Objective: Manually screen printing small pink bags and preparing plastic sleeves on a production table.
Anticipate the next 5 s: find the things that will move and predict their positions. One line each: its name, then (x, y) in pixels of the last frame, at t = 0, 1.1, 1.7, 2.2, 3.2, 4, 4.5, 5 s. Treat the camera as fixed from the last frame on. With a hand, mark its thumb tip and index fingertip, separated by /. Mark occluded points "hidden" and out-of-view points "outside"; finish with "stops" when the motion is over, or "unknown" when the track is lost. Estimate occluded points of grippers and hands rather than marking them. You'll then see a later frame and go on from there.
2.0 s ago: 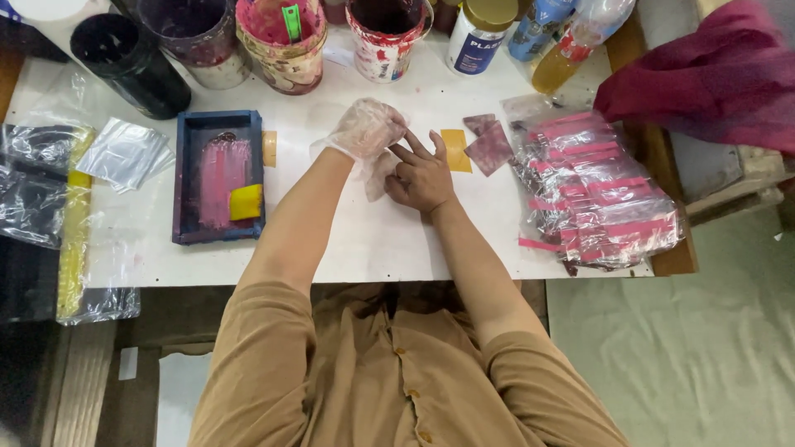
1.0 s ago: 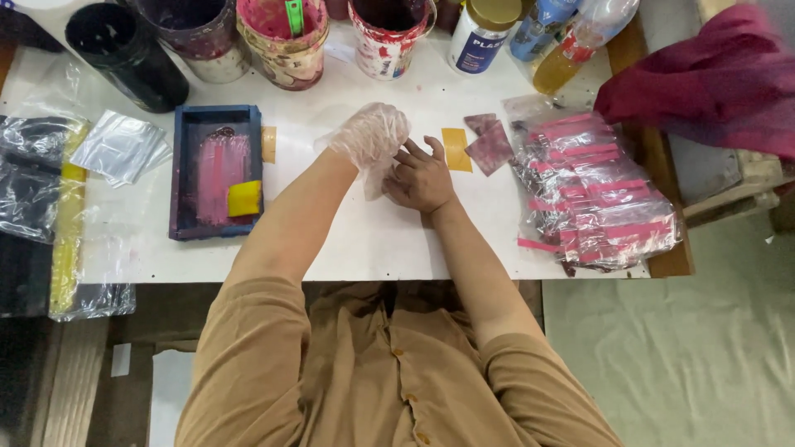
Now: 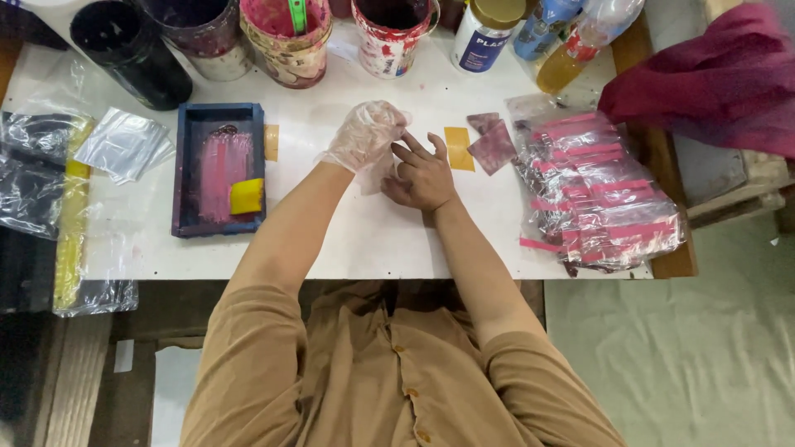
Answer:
stained wiping cloth: (374, 176) (389, 159) (419, 181) (397, 182) (433, 214) (500, 187) (417, 248) (406, 199)
left hand: (409, 128)/(405, 123) (376, 119)/(375, 118) (336, 124)/(344, 127) (344, 112)/(350, 115) (331, 121)/(336, 125) (311, 122)/(316, 127) (316, 121)/(320, 126) (302, 129)/(312, 134)
right hand: (382, 178)/(397, 175) (402, 159)/(398, 150) (458, 134)/(441, 133) (390, 218)/(383, 191) (416, 245)/(414, 215) (477, 201)/(498, 178) (412, 273)/(408, 241) (391, 239)/(391, 204)

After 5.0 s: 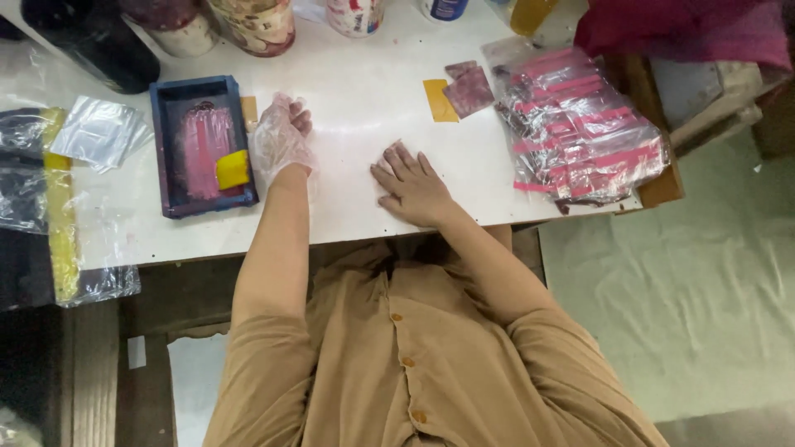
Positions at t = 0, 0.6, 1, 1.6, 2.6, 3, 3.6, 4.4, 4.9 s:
stained wiping cloth: (393, 159) (412, 36) (354, 80) (391, 56) (359, 105) (304, 79) (392, 48) (340, 58) (427, 41)
left hand: (278, 96)/(289, 101) (311, 84)/(314, 90) (313, 80)/(314, 87) (279, 123)/(292, 129) (259, 189)/(265, 146) (308, 179)/(303, 146) (332, 114)/(323, 101) (317, 79)/(311, 66) (315, 82)/(309, 70)
right hand: (382, 200)/(379, 167) (385, 64)/(392, 37) (352, 120)/(340, 92) (368, 90)/(369, 61) (338, 138)/(340, 108) (290, 113)/(287, 84) (375, 75)/(375, 49) (328, 94)/(322, 64) (408, 66)/(413, 39)

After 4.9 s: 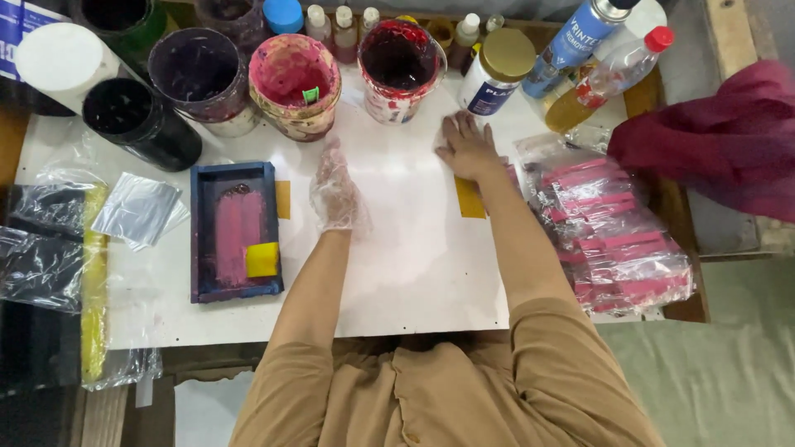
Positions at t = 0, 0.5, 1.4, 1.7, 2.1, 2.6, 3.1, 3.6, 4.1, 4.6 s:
stained wiping cloth: (457, 125) (445, 135) (367, 176) (313, 247) (364, 206) (298, 211) (434, 227) (440, 225) (464, 144) (502, 139)
left hand: (343, 156)/(338, 144) (343, 155)/(336, 142) (205, 218)/(260, 181) (190, 232)/(237, 186) (197, 233)/(246, 188) (232, 219)/(242, 220) (354, 223)/(339, 204) (418, 246)/(407, 211) (399, 176)/(382, 160) (391, 158)/(377, 142)
right hand: (436, 148)/(443, 120) (421, 165)/(429, 136) (352, 216)/(350, 182) (315, 289)/(297, 255) (350, 243)/(348, 205) (293, 255)/(286, 219) (411, 267)/(415, 232) (424, 262)/(428, 227) (440, 167)/(449, 139) (494, 140)/(507, 120)

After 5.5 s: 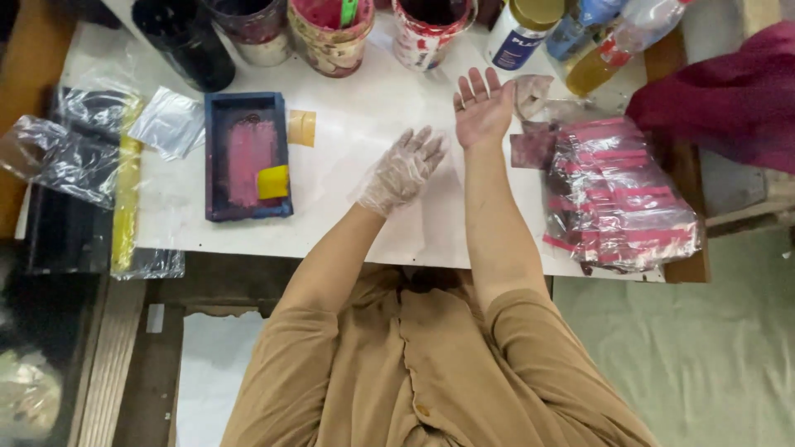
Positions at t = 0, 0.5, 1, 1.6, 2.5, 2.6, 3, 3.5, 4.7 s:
clear plastic sleeve: hidden hidden hidden (169, 124) (130, 113) (120, 106) (234, 117) (396, 137) (411, 132)
left hand: (426, 166)/(446, 141) (281, 141)/(281, 148) (73, 202)/(99, 207) (151, 166)/(173, 173) (149, 168)/(164, 176) (115, 167)/(137, 172) (137, 143)/(154, 146) (347, 142)/(346, 145) (342, 122)/(341, 125)
right hand: (510, 80)/(486, 70) (329, 118)/(328, 108) (196, 169)/(187, 158) (185, 128)/(184, 113) (123, 79)/(129, 79) (118, 68)/(125, 68) (306, 91)/(299, 86) (452, 124)/(439, 120) (487, 112)/(480, 117)

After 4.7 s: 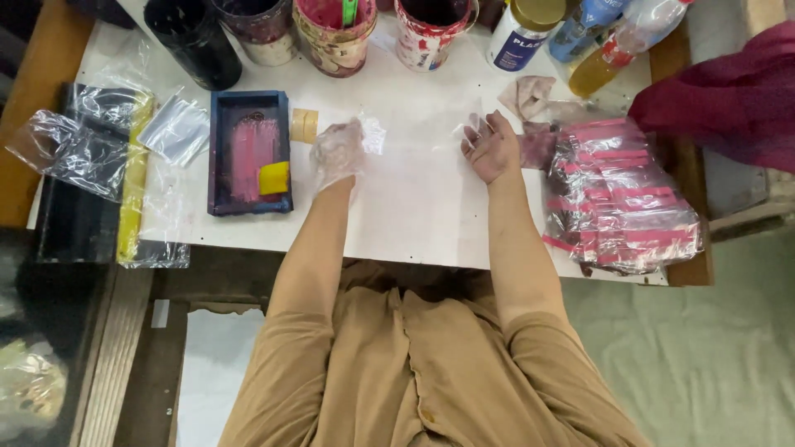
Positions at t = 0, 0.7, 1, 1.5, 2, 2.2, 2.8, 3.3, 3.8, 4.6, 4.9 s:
clear plastic sleeve: (416, 133) (420, 136) (436, 130) (410, 106) (401, 138) (399, 140) (399, 126) (399, 139) stops
left hand: (349, 122)/(348, 126) (435, 133)/(463, 153) (407, 110)/(424, 111) (324, 89)/(317, 90) (321, 124)/(311, 114) (323, 126)/(313, 114) (330, 134)/(323, 121) (334, 148)/(328, 140) (327, 117)/(319, 95) (461, 165)/(435, 121) (496, 169)/(473, 121)
right hand: (492, 114)/(484, 119) (489, 114)/(508, 110) (506, 122)/(522, 111) (487, 110)/(499, 105) (476, 137)/(482, 123) (475, 139)/(491, 126) (481, 132)/(485, 122) (477, 152)/(485, 135) (474, 135)/(491, 126) (509, 149)/(509, 139) (508, 149)/(507, 141)

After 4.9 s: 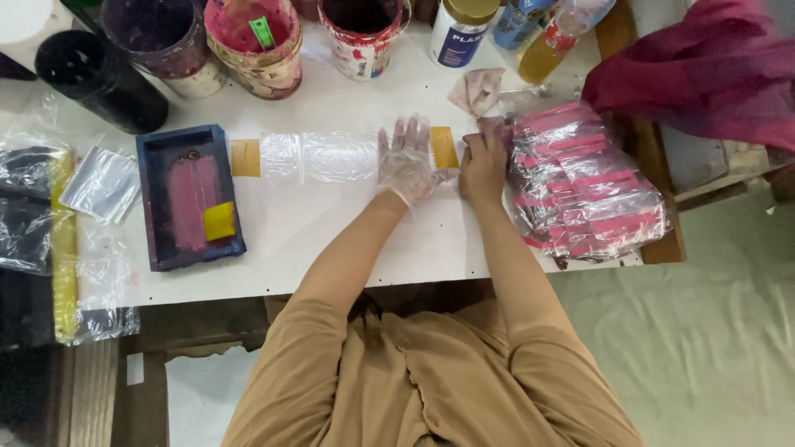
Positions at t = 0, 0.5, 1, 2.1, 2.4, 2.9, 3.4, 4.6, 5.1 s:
left hand: (456, 172)/(425, 125) (436, 171)/(405, 129) (363, 165)/(325, 135) (375, 183)/(339, 139) (411, 187)/(378, 139) (443, 220)/(433, 165) (444, 205)/(429, 148) (415, 166)/(390, 121) (348, 164)/(319, 119)
right hand: (467, 148)/(464, 140) (465, 147)/(463, 144) (429, 148)/(432, 130) (460, 150)/(484, 121) (462, 151)/(482, 126) (462, 151)/(481, 132) stops

